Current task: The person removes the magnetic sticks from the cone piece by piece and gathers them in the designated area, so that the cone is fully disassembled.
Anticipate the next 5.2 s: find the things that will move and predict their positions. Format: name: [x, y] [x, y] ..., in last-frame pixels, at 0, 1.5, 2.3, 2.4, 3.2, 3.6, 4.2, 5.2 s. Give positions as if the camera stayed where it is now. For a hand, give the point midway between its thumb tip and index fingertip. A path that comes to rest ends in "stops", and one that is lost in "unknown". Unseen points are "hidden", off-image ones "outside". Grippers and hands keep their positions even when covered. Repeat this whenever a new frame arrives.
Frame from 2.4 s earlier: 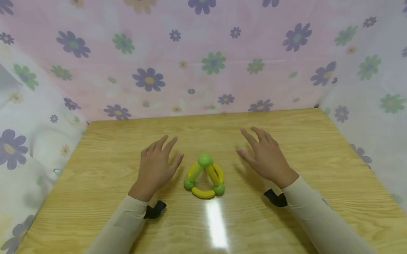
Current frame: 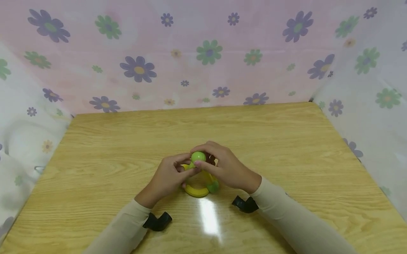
green magnetic ball: [198, 158] [199, 155] [221, 145] [222, 148] [222, 148] [219, 152] stops
yellow straight stick: [208, 176] [208, 176] [207, 174] [207, 174] [207, 174] [207, 172] [208, 170] [232, 175]
light green straight stick: [191, 166] [193, 165] [193, 165] [193, 165] [193, 165] [193, 165] [194, 166] [173, 168]
left hand: [203, 162] [204, 164] [204, 162] [204, 162] [204, 162] [205, 161] [206, 163] [179, 166]
right hand: [196, 160] [197, 156] [221, 143] [222, 146] [224, 148] [224, 147] [210, 175] [237, 179]

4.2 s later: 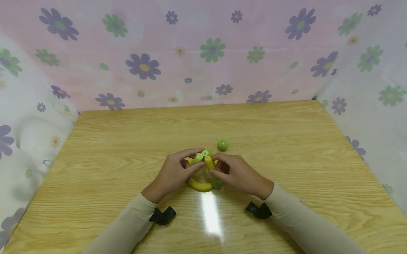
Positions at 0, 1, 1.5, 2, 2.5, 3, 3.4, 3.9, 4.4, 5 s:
light green straight stick: [205, 153] [202, 147] [202, 147] [202, 147] [202, 147] [203, 146] [202, 143] [203, 140] [206, 139] [210, 137]
yellow straight stick: [211, 165] [234, 171] [234, 173] [234, 173] [236, 176] stops
light green straight stick: [197, 159] [177, 162] [172, 172] [173, 172] [176, 176] stops
yellow curved stick: [189, 161] [189, 161] [189, 161] [189, 161] [189, 161] [190, 150] stops
left hand: [209, 158] [182, 161] [176, 176] [179, 173] [198, 149] [203, 149] [206, 150] stops
right hand: [212, 170] [239, 175] [239, 177] [238, 177] [220, 153] [207, 147] [206, 144] [207, 138] [211, 134] [217, 130]

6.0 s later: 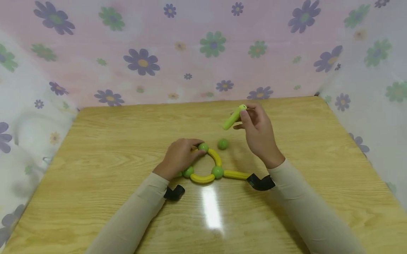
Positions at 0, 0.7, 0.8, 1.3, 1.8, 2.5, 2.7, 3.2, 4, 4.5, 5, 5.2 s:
light green straight stick: [234, 117] [265, 135] [264, 137] [263, 145] [263, 146] stops
yellow straight stick: [237, 174] [237, 174] [237, 174] [237, 174] [237, 174] [237, 174] [237, 174] [237, 174] [234, 173] [233, 170] [249, 138] [261, 133]
left hand: [209, 149] [209, 149] [209, 149] [209, 148] [209, 149] [209, 149] [209, 148] [211, 150] [223, 172] stops
right hand: [245, 110] [272, 120] [269, 123] [262, 133] [261, 134] [261, 136] [261, 134] [239, 148] [231, 176] [230, 173] [249, 139] [262, 131]

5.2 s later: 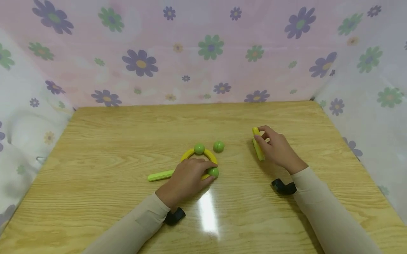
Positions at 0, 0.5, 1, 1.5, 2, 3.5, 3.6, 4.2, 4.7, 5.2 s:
yellow straight stick: [258, 135] [264, 145] stops
light green straight stick: [162, 175] [162, 175] [162, 175] [162, 175] hidden [174, 139] [177, 140] [182, 142] [188, 148] [187, 149]
green magnetic ball: hidden hidden hidden hidden hidden [179, 159] [180, 158] [183, 159] [186, 164] [186, 164]
green magnetic ball: [199, 149] [199, 149] [199, 149] [199, 149] [199, 149] [202, 174] [202, 172] [204, 178] [205, 187] [205, 186]
green magnetic ball: [214, 172] [214, 172] [214, 172] [214, 172] [214, 172] [174, 189] [174, 189] [174, 189] [173, 192] [173, 193]
yellow curved stick: [188, 154] [188, 154] [188, 154] [188, 154] [189, 154] [193, 161] [194, 161] [197, 164] [200, 170] [200, 170]
yellow curved stick: [211, 155] [211, 155] [211, 155] [211, 155] [210, 155] [186, 191] [187, 192] [192, 191] [190, 198] [190, 197]
yellow curved stick: [198, 181] [198, 181] [198, 181] [198, 181] [198, 181] [168, 179] [169, 178] [171, 177] [171, 180] [171, 180]
left hand: [221, 173] [220, 173] [220, 172] [219, 171] [197, 164] [186, 160] [187, 160] [187, 162] [190, 166] [191, 166]
right hand: [258, 133] [265, 138] [265, 138] [243, 145] [214, 163] [191, 202] [195, 192] [191, 143] [190, 149] [190, 148]

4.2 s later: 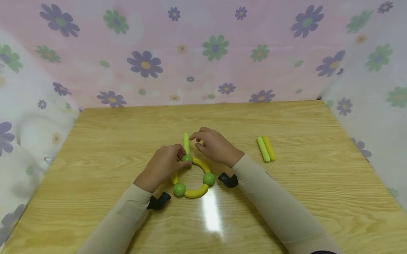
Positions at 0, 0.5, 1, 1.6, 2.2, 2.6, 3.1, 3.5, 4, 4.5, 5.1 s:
light green straight stick: [186, 143] [193, 149] [192, 150] [193, 143] [223, 124] [266, 126] [276, 133] [274, 141] [273, 142] [274, 145] [275, 150]
green magnetic ball: [188, 159] [191, 164] [191, 164] [191, 163] [191, 165] [192, 164] [192, 164] [192, 164] [191, 163] [192, 160] [196, 161]
green magnetic ball: [209, 179] [210, 188] [210, 188] [209, 189] [210, 189] [210, 189] [210, 188] [210, 188] [211, 187] [212, 183] [214, 184]
yellow curved stick: [197, 193] [195, 200] [195, 200] [194, 200] [195, 200] [195, 200] [195, 199] [195, 199] [196, 198] [198, 195] [199, 195]
yellow curved stick: [176, 178] [176, 181] [176, 181] [175, 181] [176, 180] [176, 181] [177, 180] [177, 179] [177, 179] [179, 177] [183, 171]
right hand: [196, 144] [194, 150] [195, 149] [192, 143] [225, 130] [267, 132] [279, 137] [280, 143] [279, 145] [261, 141] [211, 167]

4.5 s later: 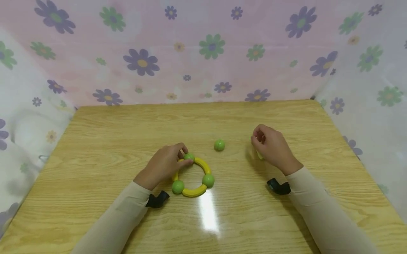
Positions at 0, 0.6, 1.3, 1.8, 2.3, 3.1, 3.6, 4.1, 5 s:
green magnetic ball: [188, 158] [192, 158] [196, 159] [196, 161] [197, 161] [203, 159] [213, 162] [222, 161] [228, 164]
green magnetic ball: [208, 181] [210, 182] [211, 184] [212, 185] [212, 186] [216, 186] [218, 190] stops
green magnetic ball: [178, 187] [179, 186] [180, 185] [180, 186] [181, 186] [185, 184] [187, 184] [188, 184] hidden
yellow curved stick: [203, 164] [203, 163] [206, 165] [207, 166] [208, 166] [214, 167] [221, 174] [228, 175] [231, 182]
yellow curved stick: [195, 192] [195, 193] [196, 194] [196, 194] [197, 195] [200, 194] [201, 196] [202, 196] [212, 196]
yellow curved stick: [176, 175] [179, 169] [183, 167] [183, 167] [184, 166] [184, 165] [184, 167] [184, 166] [187, 165]
left hand: [193, 160] [196, 161] [198, 161] [199, 161] [199, 161] [197, 158] [198, 159] [198, 160] [226, 192]
right hand: [257, 139] [207, 165] [207, 166] [208, 166] [209, 167] [215, 167] [223, 170] [230, 170] [229, 166]

